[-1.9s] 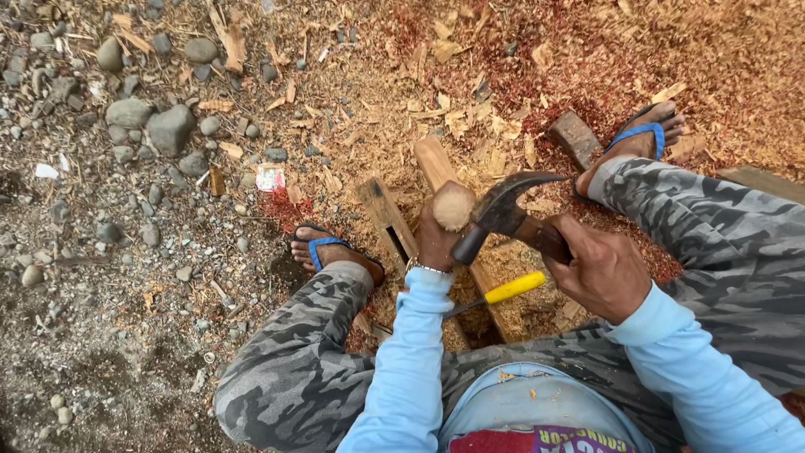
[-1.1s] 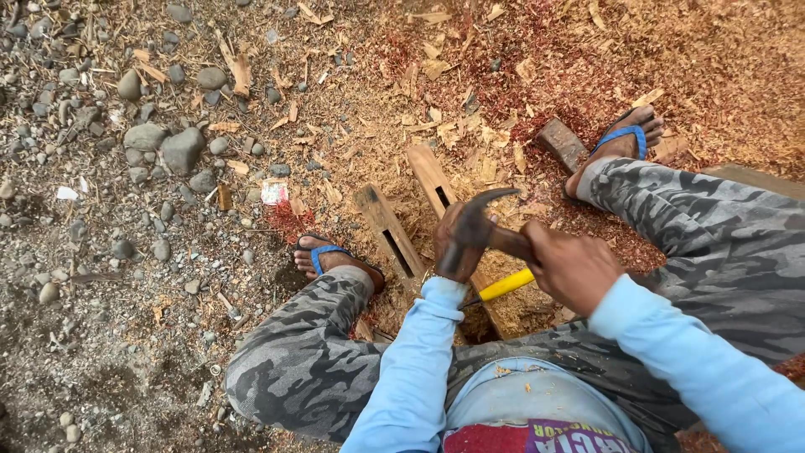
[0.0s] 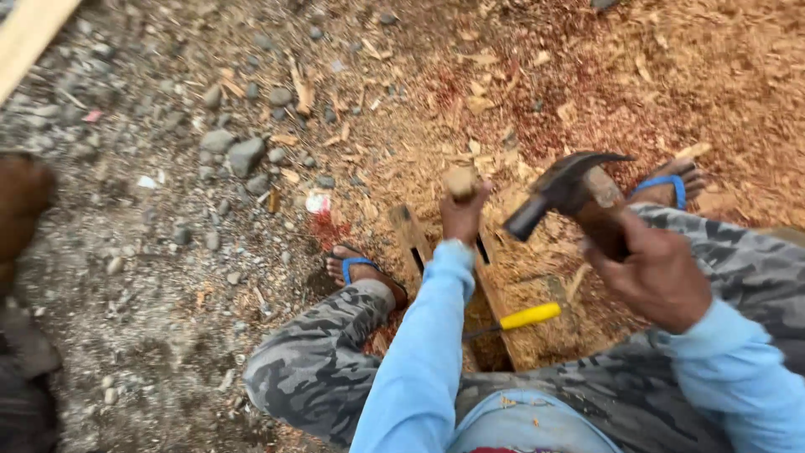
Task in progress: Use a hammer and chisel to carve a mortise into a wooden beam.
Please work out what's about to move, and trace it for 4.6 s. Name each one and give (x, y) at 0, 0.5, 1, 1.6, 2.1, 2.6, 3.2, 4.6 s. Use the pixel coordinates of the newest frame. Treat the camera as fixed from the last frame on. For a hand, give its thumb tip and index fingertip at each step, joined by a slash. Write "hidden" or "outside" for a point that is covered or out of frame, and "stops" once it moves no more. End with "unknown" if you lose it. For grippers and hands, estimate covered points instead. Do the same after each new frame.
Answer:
claw hammer with dark wooden handle: (601, 220) (644, 220) (684, 220) (714, 152) (721, 159) (709, 163) (690, 150) (661, 164)
wooden-handled chisel: (462, 191) (328, 215) (377, 241) (402, 198) (402, 198) (402, 198) (402, 198) hidden
yellow-handled chisel: (509, 322) (509, 322) (509, 322) (539, 305) (428, 207) (439, 197) (458, 208) (461, 191)
left hand: (489, 193)/(480, 191) (325, 196)/(303, 188) (377, 222)/(357, 225) (551, 302)/(541, 272) (462, 194)/(451, 193) (473, 177)/(469, 182) (488, 183)/(478, 200) (462, 139)/(458, 156)

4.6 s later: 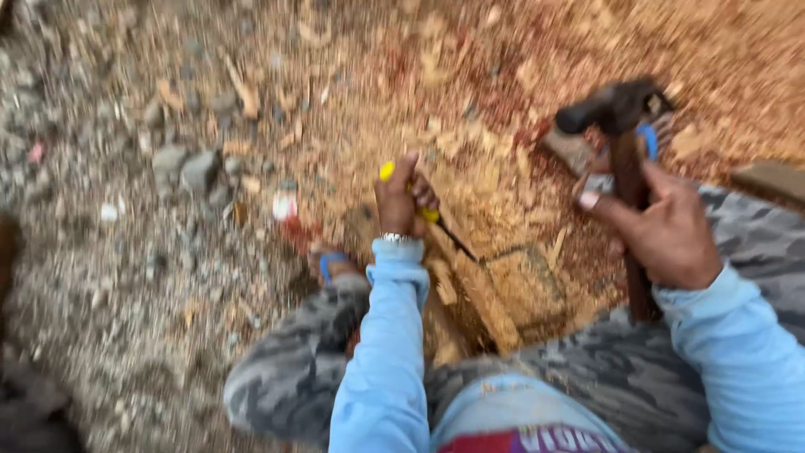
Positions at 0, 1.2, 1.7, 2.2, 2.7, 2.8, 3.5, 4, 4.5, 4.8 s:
claw hammer with dark wooden handle: (629, 180) (602, 181) (602, 184) (601, 202) (600, 194) (602, 193) (606, 195) (609, 196) (590, 195) (595, 196)
yellow-handled chisel: (428, 211) (394, 204) (413, 215) (392, 218) (408, 198) (411, 203) (401, 209) (411, 180) (404, 183) (405, 208)
left hand: (416, 163)/(415, 183) (398, 168)/(397, 188) (432, 186)/(431, 201) (396, 174)/(396, 197) (422, 169)/(418, 189) (422, 173)/(421, 184) (416, 178)/(413, 199) (427, 159)/(423, 174) (424, 165)/(423, 178) (425, 177)/(421, 187)
right hand: (584, 206)/(596, 173) (565, 200)/(571, 177) (565, 208)/(574, 186) (567, 211)/(576, 187) (564, 210)/(567, 195) (566, 210)/(568, 196) (572, 214)/(581, 190) (574, 216)/(583, 192) (560, 214)/(567, 194) (561, 215)/(566, 194)

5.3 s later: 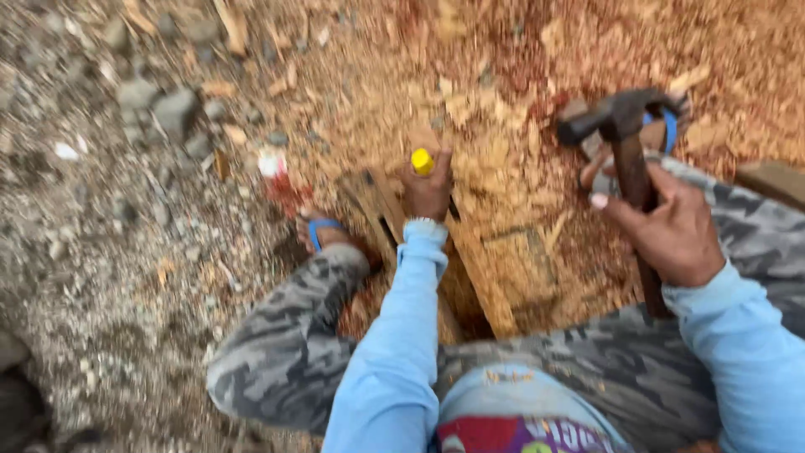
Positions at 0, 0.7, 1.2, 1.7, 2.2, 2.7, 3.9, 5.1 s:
claw hammer with dark wooden handle: (634, 182) (640, 191) (632, 206) (639, 195) (639, 205) (635, 200) (645, 201) (632, 212)
yellow-handled chisel: (426, 170) (436, 177) (429, 188) (433, 182) (418, 186) (445, 207) (442, 209) (432, 189)
left hand: (444, 152)/(439, 164) (451, 154)/(444, 169) (450, 162)/(444, 175) (450, 155)/(444, 174) (435, 151)/(427, 169) (458, 177)/(447, 195) (457, 184)/(453, 199) (452, 162)/(446, 175)
right hand: (598, 207)/(606, 179) (601, 211)/(609, 189) (596, 216)/(601, 192) (602, 212)/(607, 191) (601, 216)/(608, 188) (601, 218)/(609, 195) stops

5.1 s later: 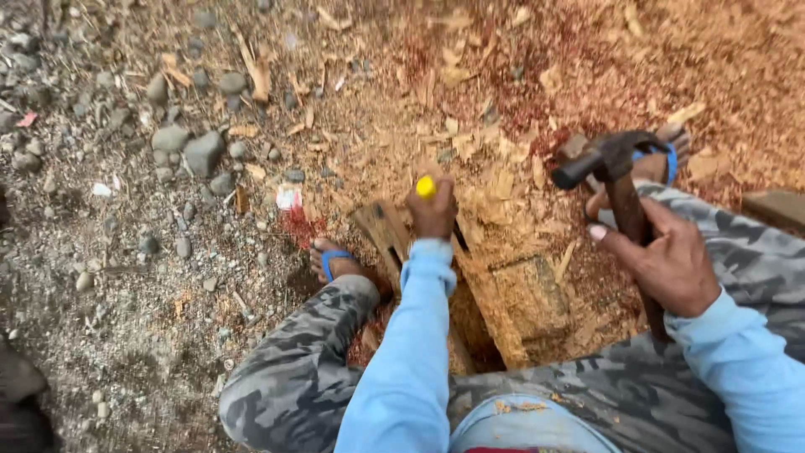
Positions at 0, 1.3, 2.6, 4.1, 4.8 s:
yellow-handled chisel: (429, 195) (427, 196) (429, 195) (435, 188) (413, 190)
left hand: (448, 168)/(442, 181) (444, 164)/(438, 185) (415, 178)/(423, 174) (440, 171)/(447, 184) (402, 168)/(413, 176)
right hand: (597, 223)/(599, 197) (592, 227)/(593, 199) (592, 237)/(599, 214) (590, 233)/(592, 209) (595, 229)/(595, 201)

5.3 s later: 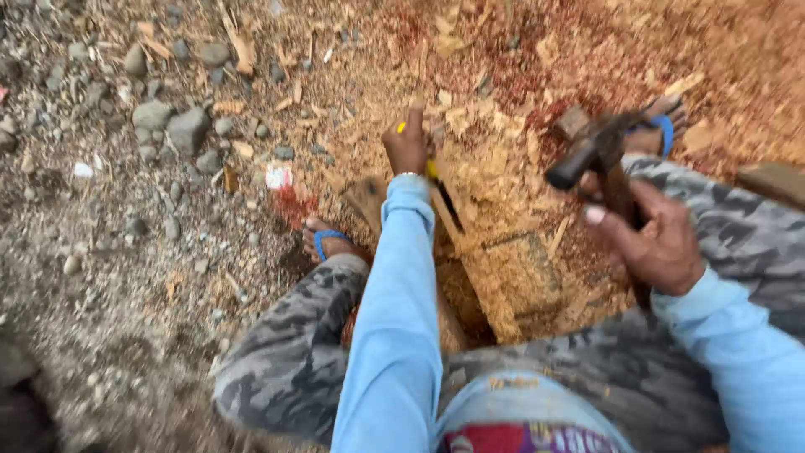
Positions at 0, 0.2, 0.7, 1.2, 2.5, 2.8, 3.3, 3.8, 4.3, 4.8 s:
claw hammer with dark wooden handle: (616, 195) (617, 196) (612, 215) (618, 201) (618, 209) (625, 207) (598, 217) (597, 203) (609, 204) (610, 208)
yellow-handled chisel: (428, 164) (427, 172) (417, 176) (425, 169) (414, 179) (436, 193) (428, 179) (429, 180) (434, 182) (421, 185)
left hand: (423, 120)/(428, 146) (437, 143)/(435, 162) (423, 138)/(430, 151) (428, 129)/(430, 146) (426, 147)/(420, 155) (455, 175)/(449, 185) (450, 160)/(448, 177) (446, 157)/(445, 165) (439, 130)/(436, 154) (434, 151)/(425, 173)
right hand: (593, 220)/(593, 196) (587, 224)/(587, 197) (583, 230)/(591, 201) (592, 217)/(591, 191) (592, 222)/(593, 196) (598, 224)/(596, 201) (580, 238)/(583, 213) (576, 224)/(582, 211) (583, 220)/(584, 196) (586, 222)/(591, 200)

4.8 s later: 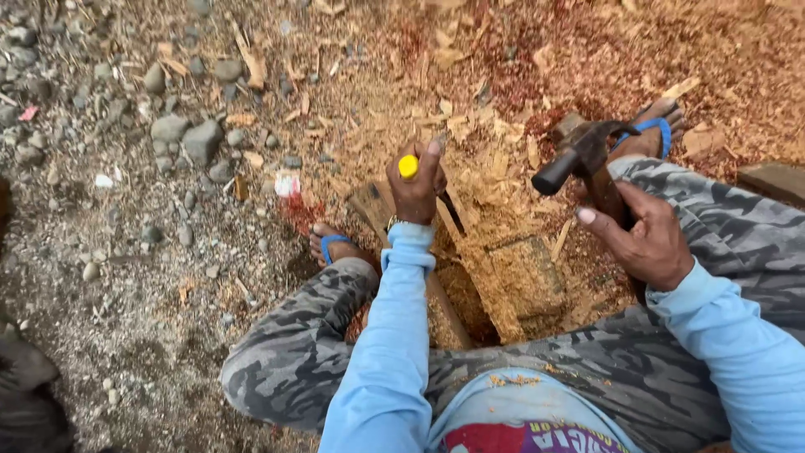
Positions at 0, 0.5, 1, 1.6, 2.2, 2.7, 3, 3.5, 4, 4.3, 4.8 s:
claw hammer with dark wooden handle: (608, 201) (599, 206) (580, 173) (532, 191) (555, 191) (555, 191) (555, 191) (555, 191) (555, 191) (555, 191) hidden
yellow-handled chisel: (421, 179) (423, 185) (344, 210) (361, 236) (382, 239) stops
light wooden beam with mortise: (472, 245) (472, 245) (472, 245) (472, 245) (472, 245) (472, 245) (479, 232) (481, 233) (496, 234) (499, 227) (511, 237)
left hand: (434, 146)/(426, 168) (424, 142)/(427, 152) (369, 199)/(352, 181) (368, 225)/(348, 221) (479, 260)/(467, 222) (513, 319)/(503, 304) (523, 266)/(463, 240) (518, 273)/(485, 246) (516, 283)/(487, 258) (512, 267)/(480, 255) (492, 240)/(479, 246)
right hand: (583, 213)/(588, 193) (583, 225)/(583, 208) (556, 194)/(571, 181) (523, 195)/(538, 174) (513, 193)/(512, 199) (503, 193)/(507, 195) (481, 205)/(484, 224) (488, 201)/(482, 227) (513, 197)/(515, 209) (516, 189)/(534, 206) (537, 225)/(576, 213)

